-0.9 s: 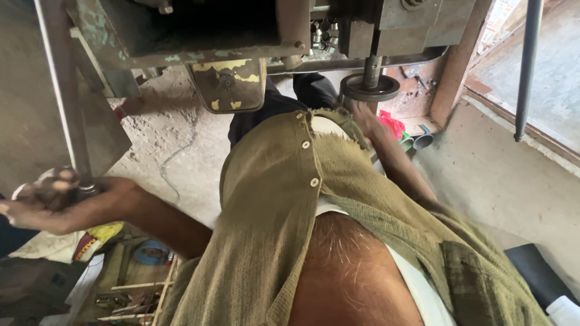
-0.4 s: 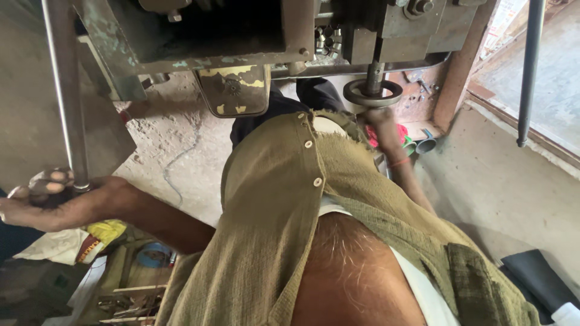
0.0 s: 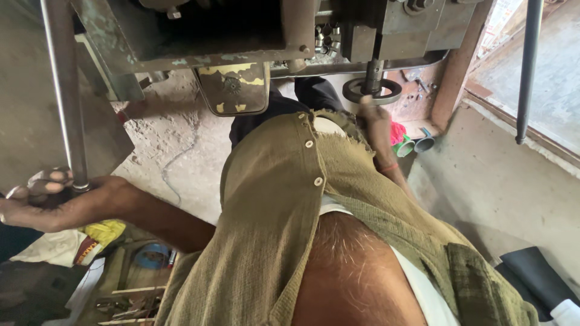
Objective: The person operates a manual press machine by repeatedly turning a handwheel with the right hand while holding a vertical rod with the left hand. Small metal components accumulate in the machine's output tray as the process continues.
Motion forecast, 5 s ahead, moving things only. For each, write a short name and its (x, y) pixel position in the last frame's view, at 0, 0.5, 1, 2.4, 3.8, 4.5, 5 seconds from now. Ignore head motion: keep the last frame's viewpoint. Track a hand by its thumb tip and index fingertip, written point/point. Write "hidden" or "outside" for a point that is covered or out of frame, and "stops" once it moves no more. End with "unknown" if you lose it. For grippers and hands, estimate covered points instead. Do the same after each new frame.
left hand: (26, 225)/(11, 190) (36, 223)/(3, 192) (41, 216)/outside (29, 227)/outside (37, 207)/outside (45, 208)/(4, 208) (18, 221)/(19, 190)
right hand: (365, 98)/(357, 99) (422, 80)/(389, 83) (370, 98)/(365, 92) (418, 90)/(387, 90) (353, 100)/(352, 96) (399, 91)/(375, 95) (414, 92)/(384, 102)

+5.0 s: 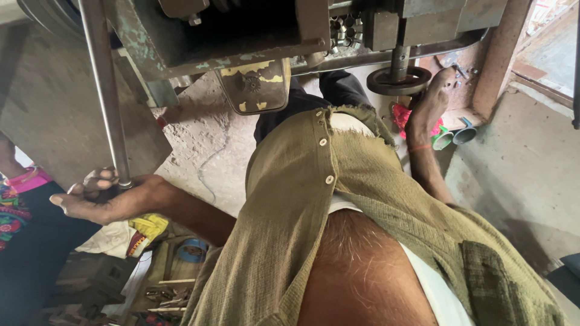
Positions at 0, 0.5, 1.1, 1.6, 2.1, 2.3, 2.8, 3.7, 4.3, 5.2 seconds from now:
left hand: (72, 210)/(73, 183) (69, 208)/(68, 185) (75, 206)/(50, 194) (71, 211)/(81, 183) (75, 212)/(83, 183) (76, 210)/(84, 183) (73, 207)/(79, 185) (62, 211)/(76, 187) (78, 209)/(55, 194) (88, 198)/(61, 196)
right hand: (444, 79)/(412, 91) (408, 93)/(402, 91) (372, 96)/(374, 96) (396, 86)/(384, 90) (452, 71)/(416, 73) (411, 82)/(397, 92) (393, 104)/(387, 99) (380, 91)/(378, 85) (452, 69)/(412, 76) (377, 95)/(372, 87)

